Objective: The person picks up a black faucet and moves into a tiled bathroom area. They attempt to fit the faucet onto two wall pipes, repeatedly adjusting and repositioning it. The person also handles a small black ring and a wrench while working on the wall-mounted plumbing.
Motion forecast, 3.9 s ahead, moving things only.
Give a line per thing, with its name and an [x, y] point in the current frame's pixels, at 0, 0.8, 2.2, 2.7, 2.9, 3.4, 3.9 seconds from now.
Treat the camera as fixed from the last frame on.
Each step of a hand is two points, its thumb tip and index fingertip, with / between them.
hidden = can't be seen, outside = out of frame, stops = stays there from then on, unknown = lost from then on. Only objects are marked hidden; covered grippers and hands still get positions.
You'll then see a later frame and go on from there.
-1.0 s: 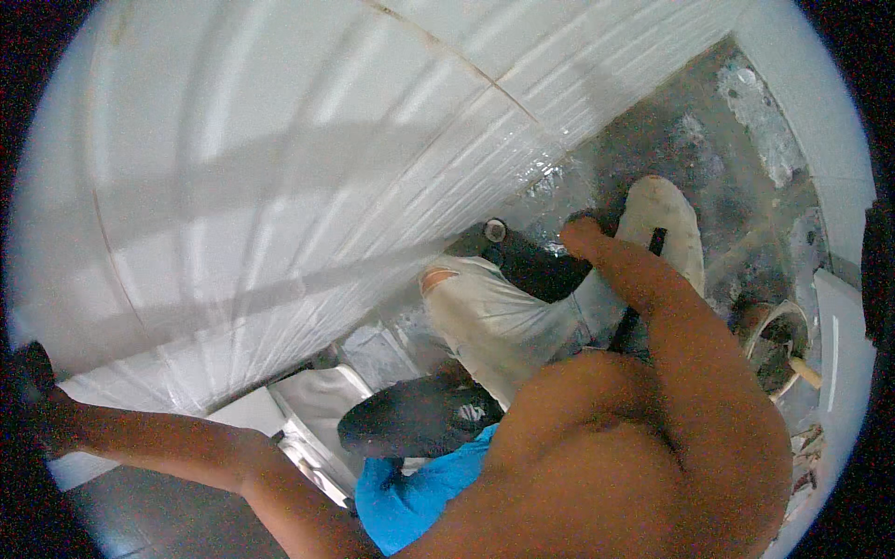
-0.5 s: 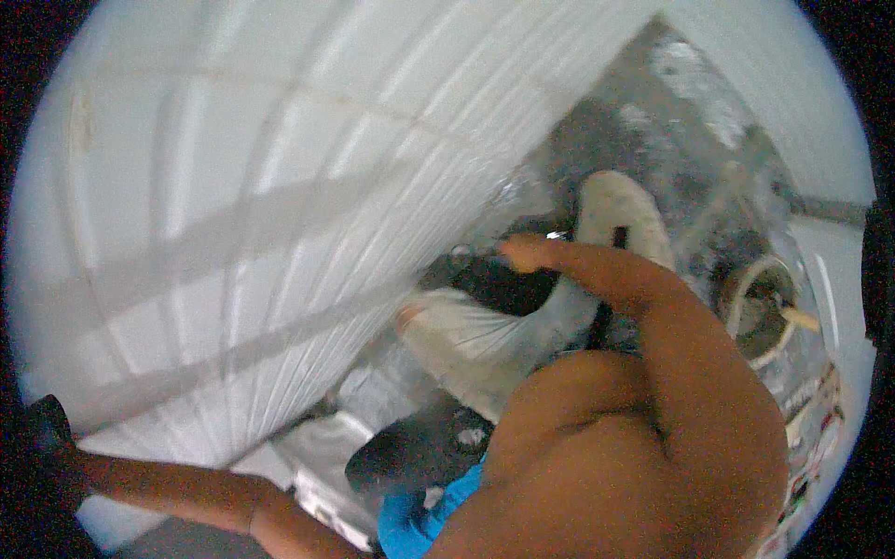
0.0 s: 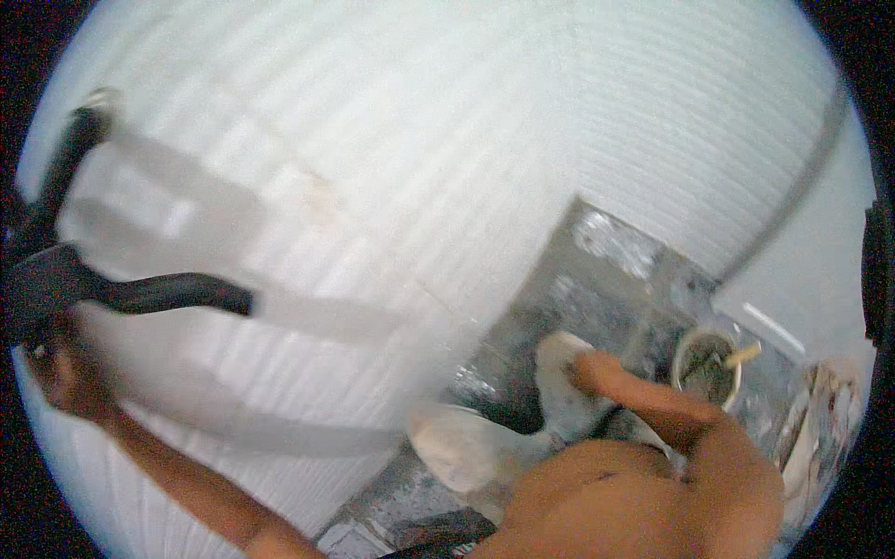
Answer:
small dark wrench: [452, 391] [330, 209] [166, 124] [172, 137] [231, 139] [684, 483] hidden
left hand: [56, 330]/[36, 326] [89, 374]/[107, 363] [88, 357]/[93, 331] [102, 355]/[138, 368] [87, 353]/[108, 340] [169, 421]/[219, 420] [431, 430]/[422, 419]
right hand: [566, 372]/[573, 366] [270, 260]/[337, 269] [127, 175]/[152, 198] [146, 165]/[151, 209] [206, 148]/[215, 217] [656, 497]/[661, 502] outside

